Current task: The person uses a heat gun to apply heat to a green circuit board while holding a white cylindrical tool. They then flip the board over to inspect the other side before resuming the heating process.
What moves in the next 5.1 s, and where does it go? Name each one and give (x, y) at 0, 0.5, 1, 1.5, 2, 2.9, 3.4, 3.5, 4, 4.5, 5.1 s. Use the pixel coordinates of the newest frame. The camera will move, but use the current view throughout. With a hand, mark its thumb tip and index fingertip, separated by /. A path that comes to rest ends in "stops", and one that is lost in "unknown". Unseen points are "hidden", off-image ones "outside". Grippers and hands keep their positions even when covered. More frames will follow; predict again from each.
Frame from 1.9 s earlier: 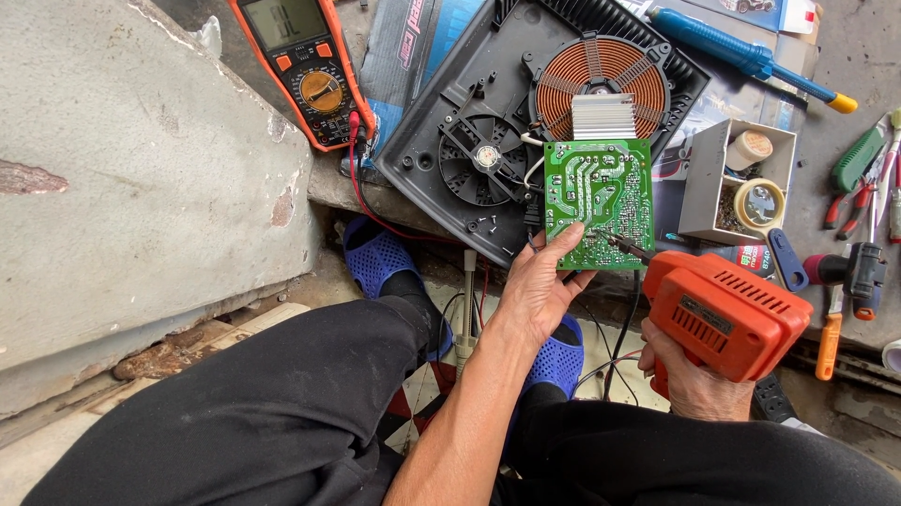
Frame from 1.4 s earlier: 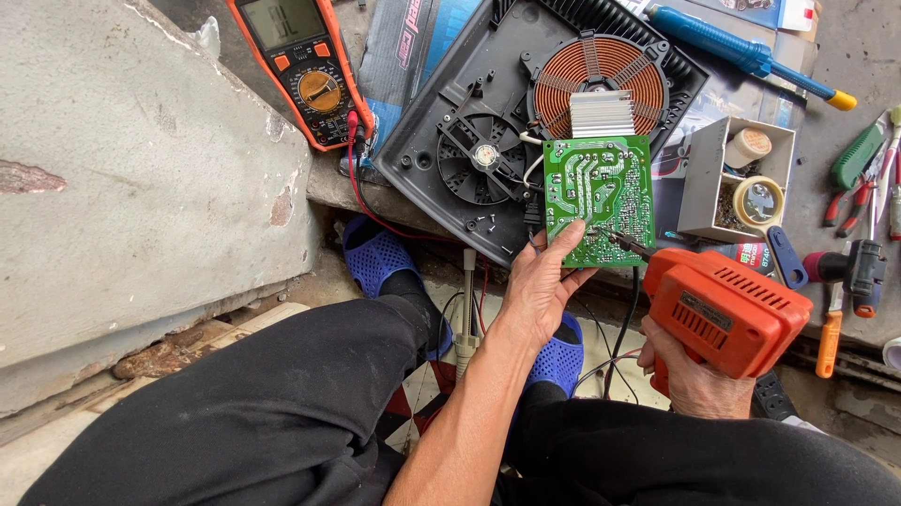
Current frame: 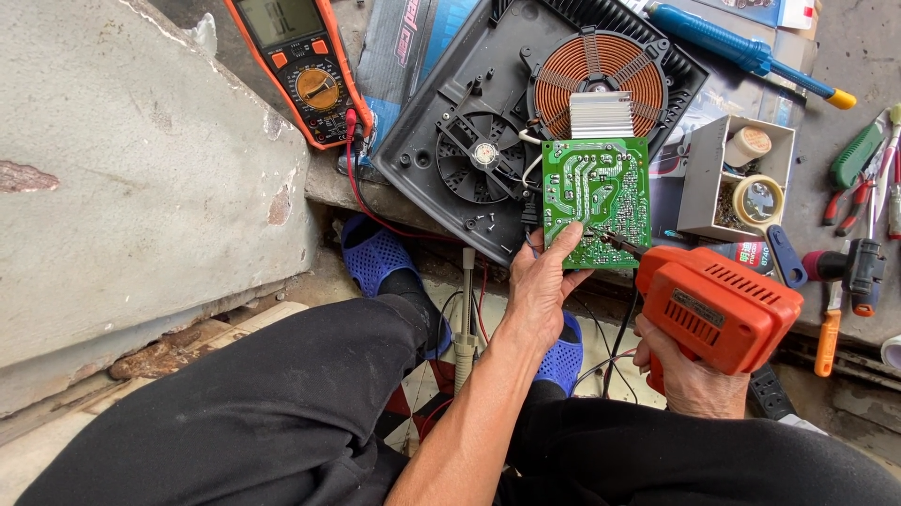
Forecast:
orange soldering gun: (714, 308) (716, 306) (716, 305) (718, 308) (714, 310) (713, 308) (713, 307) (713, 307) (733, 265) outside (832, 276)
left hand: (576, 228)/(565, 221) (577, 228)/(566, 221) (576, 228)/(564, 222) (575, 227)/(563, 221) (576, 228)/(562, 221) (576, 228)/(564, 220) (576, 228)/(565, 222) (577, 229)/(566, 222) (579, 230)/(565, 223) (585, 235)/(574, 226) (582, 246)/(572, 234)
right hand: (645, 319)/(676, 274) (649, 318)/(670, 283) (650, 319)/(672, 283) (650, 321)/(675, 285) (647, 320)/(669, 283) (646, 320)/(670, 289) (646, 319)/(676, 278) (647, 319)/(680, 274) (672, 299)/(673, 292) (840, 324)/(829, 344) (765, 294)/(760, 321)

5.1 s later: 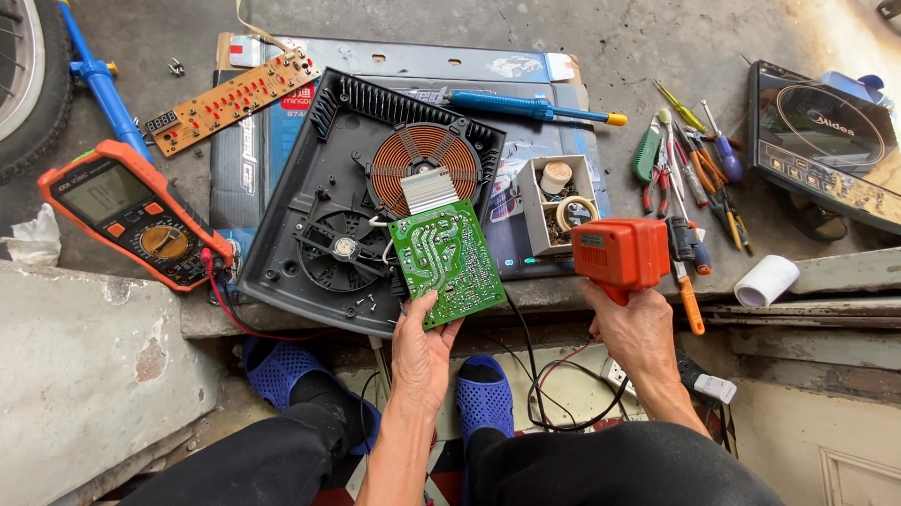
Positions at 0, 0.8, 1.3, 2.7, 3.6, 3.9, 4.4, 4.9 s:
orange soldering gun: (619, 253) (573, 283) (558, 288) (549, 288) (539, 278) (530, 259) (556, 295) (555, 300)
right hand: (583, 282)/(592, 305) (532, 316)/(538, 297) (521, 321)/(526, 311) (514, 324)/(520, 323) (513, 319)/(516, 316) (509, 306)/(516, 316) (519, 327)/(523, 314) (517, 332)/(524, 308)

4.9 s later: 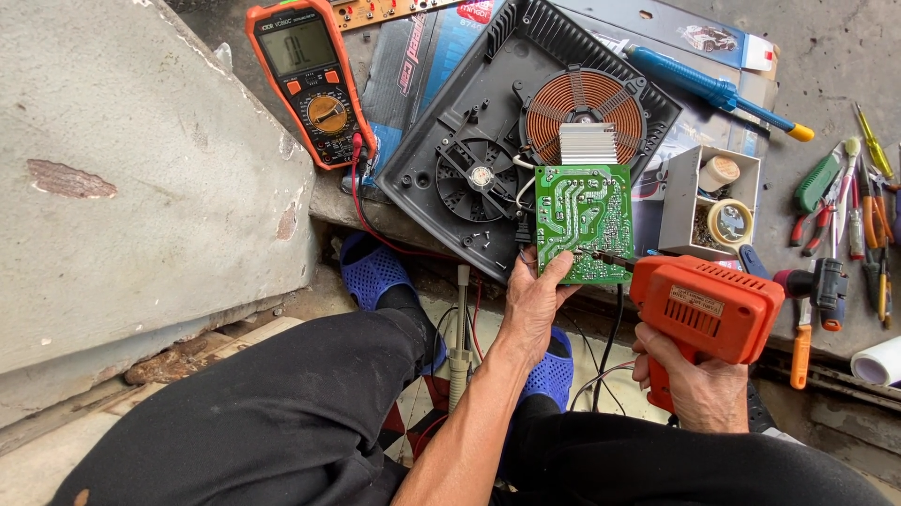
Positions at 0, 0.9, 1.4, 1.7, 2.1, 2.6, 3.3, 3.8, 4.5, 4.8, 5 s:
right hand: (646, 328)/(657, 306) (642, 325)/(659, 293) (642, 326)/(659, 294) (642, 325)/(663, 288) (645, 326)/(668, 290) (642, 324)/(660, 291) (650, 326)/(677, 286) (648, 324)/(669, 293) (646, 325)/(664, 295) (649, 323)/(673, 288) (644, 325)/(666, 288)

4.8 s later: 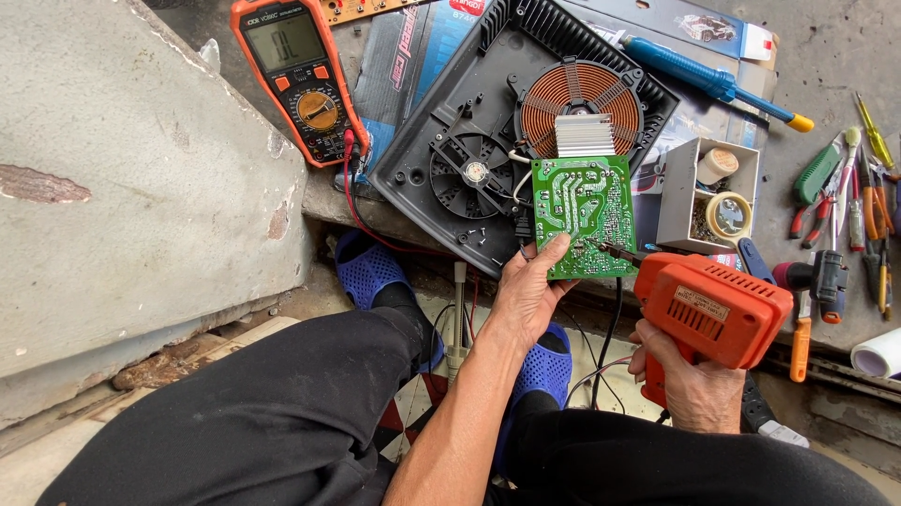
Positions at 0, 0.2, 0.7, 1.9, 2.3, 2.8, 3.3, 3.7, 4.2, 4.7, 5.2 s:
orange soldering gun: (708, 311) (704, 309) (705, 308) (700, 307) (702, 306) (707, 305) (693, 295) (683, 294) (695, 296) (704, 297) (704, 300)
right hand: (649, 322)/(673, 286) (644, 324)/(666, 285) (645, 322)/(668, 284) (642, 322)/(666, 279) (641, 320)/(658, 291) (645, 321)/(662, 291) (639, 321)/(650, 302) (640, 330)/(664, 289) (643, 322)/(665, 281) (645, 316)/(661, 293) (646, 318)/(664, 290)

